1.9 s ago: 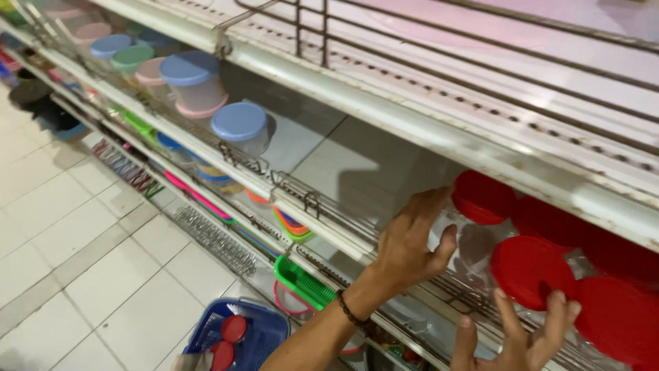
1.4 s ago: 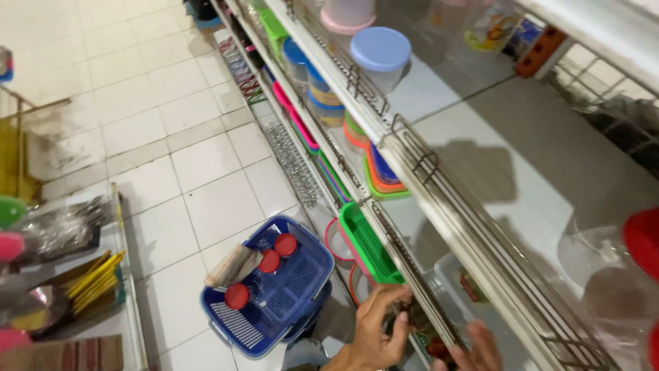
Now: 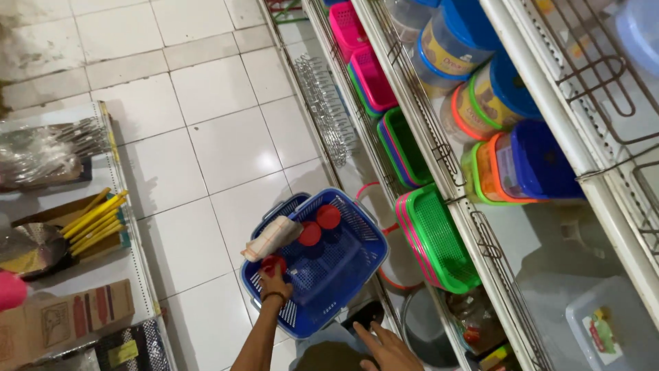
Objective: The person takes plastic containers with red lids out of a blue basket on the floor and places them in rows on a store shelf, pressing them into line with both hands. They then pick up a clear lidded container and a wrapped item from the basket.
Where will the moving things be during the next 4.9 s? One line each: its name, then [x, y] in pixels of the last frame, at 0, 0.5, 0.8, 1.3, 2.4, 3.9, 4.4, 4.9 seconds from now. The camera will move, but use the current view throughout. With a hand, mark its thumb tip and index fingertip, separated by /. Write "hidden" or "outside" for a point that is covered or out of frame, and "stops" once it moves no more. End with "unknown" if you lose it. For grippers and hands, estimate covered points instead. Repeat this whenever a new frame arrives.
clear jar with red lid: [273, 267] [278, 272] [275, 275] [301, 273] outside outside outside outside
left hand: [290, 287]/[276, 262] [283, 286]/[276, 261] [277, 281]/[269, 262] [309, 290]/[293, 256] outside outside outside outside
right hand: [363, 364]/[358, 326] outside/[362, 332] outside/[367, 342] [382, 365]/[379, 334] outside unknown

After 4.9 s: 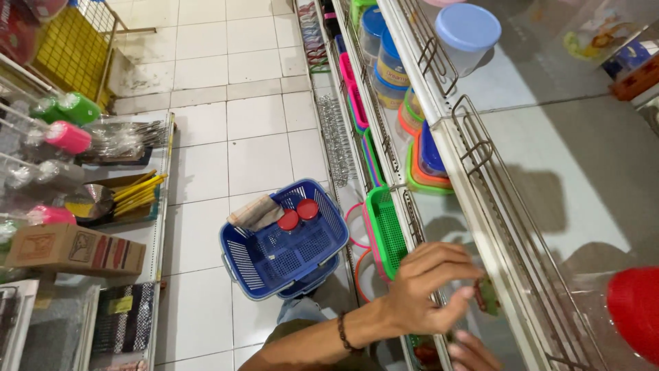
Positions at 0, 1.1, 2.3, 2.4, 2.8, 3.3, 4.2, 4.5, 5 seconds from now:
clear jar with red lid: [288, 221] [288, 221] [290, 214] [290, 219] [289, 233] [306, 223] [450, 216] [554, 212] [600, 240]
left hand: [466, 288]/[471, 274] [293, 218]/[296, 214] [295, 215]/[283, 202] [294, 219]/[283, 204] [292, 236]/[286, 216] [303, 227]/[313, 196] [449, 245]/[468, 147] [543, 244]/[590, 147] [589, 259]/[633, 197]
right hand: [432, 365]/[444, 346] [293, 237]/[298, 216] [300, 256]/[309, 243] [300, 258]/[310, 245] [302, 257]/[312, 244] [302, 233]/[327, 204] [461, 307]/[502, 292] [556, 315]/[601, 308] [505, 306]/[550, 286]

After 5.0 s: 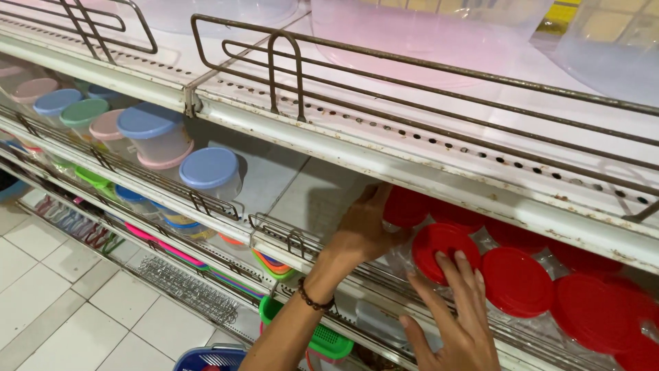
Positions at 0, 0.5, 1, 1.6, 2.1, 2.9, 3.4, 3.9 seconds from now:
clear jar with red lid: [213, 358] [213, 358] [213, 358] [205, 369] [211, 370] outside [272, 319] [353, 216]
left hand: [411, 234]/[395, 183] [343, 291]/[329, 252] outside [217, 363]/[198, 360] outside/[204, 359] outside/[205, 353] [215, 318]/[207, 295] [368, 237]/[347, 178]
right hand: [408, 312]/[412, 275] [394, 338]/[390, 316] outside outside outside outside outside/[345, 336] [470, 359]/[474, 329]

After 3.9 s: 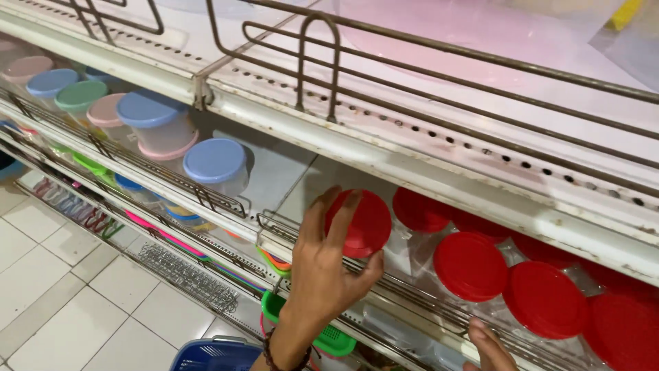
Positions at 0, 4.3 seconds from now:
clear jar with red lid: [357, 224] [402, 235]
left hand: [374, 251]/[354, 190] outside
right hand: [471, 366]/[475, 335] outside

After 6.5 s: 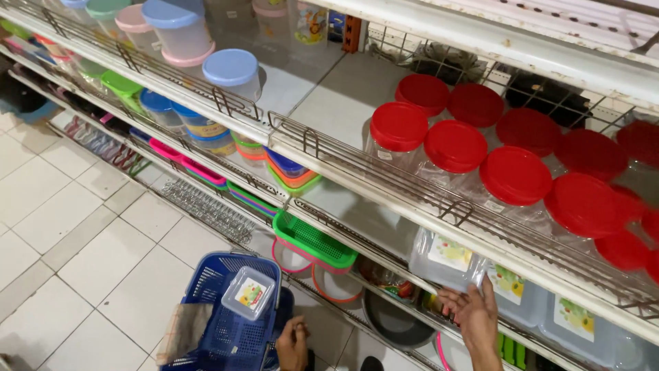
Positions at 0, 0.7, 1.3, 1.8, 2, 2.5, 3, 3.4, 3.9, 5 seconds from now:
clear square lidded container: [448, 258] [324, 299] [240, 285] [247, 274] stops
clear square lidded container: [510, 289] [510, 289] [510, 289] [510, 289] [510, 289] [510, 289] [493, 276] [488, 270] [320, 310] [236, 341]
left hand: [300, 324]/[303, 317] [295, 335]/[295, 316] [229, 303]/[239, 298] [238, 289]/[249, 293] [248, 297]/[250, 304] [318, 317]/[323, 316] [334, 320]/[339, 321] [325, 316]/[331, 315] [292, 320]/[288, 299] [224, 356]/[224, 368]
right hand: [472, 286]/[476, 270] [372, 322]/[372, 299] [311, 344]/[308, 316] [358, 354]/[360, 327] [416, 337]/[425, 315] [519, 304]/[539, 298] [508, 292]/[507, 300] [502, 302]/[504, 308] [355, 325]/[358, 326] [302, 358]/[302, 344]

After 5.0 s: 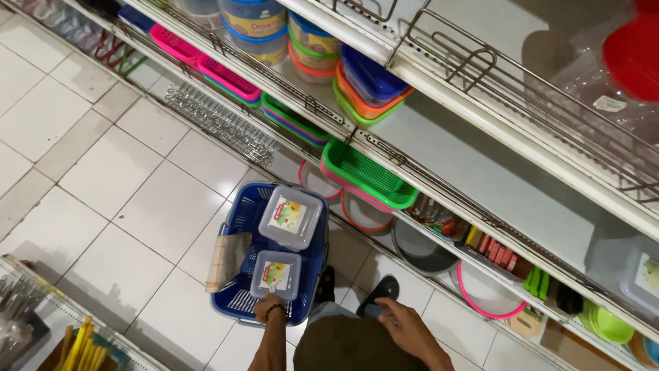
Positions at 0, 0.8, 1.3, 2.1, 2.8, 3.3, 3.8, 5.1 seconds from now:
clear square lidded container: [640, 274] [640, 274] [640, 274] [602, 260] [349, 279] [292, 292] [265, 279] [328, 285]
left hand: [270, 291]/[270, 302] [286, 279]/[282, 282] [396, 285]/[399, 280] [511, 304]/[499, 275] [323, 294]/[324, 291] [272, 312]/[272, 310] [272, 299]/[266, 305] [460, 290]/[463, 285]
right hand: [380, 317]/[377, 301] [464, 315]/[463, 300] outside [636, 303]/[646, 298] [389, 292]/[388, 279] [359, 300]/[354, 286] [362, 302]/[359, 290] [521, 315]/[523, 302]

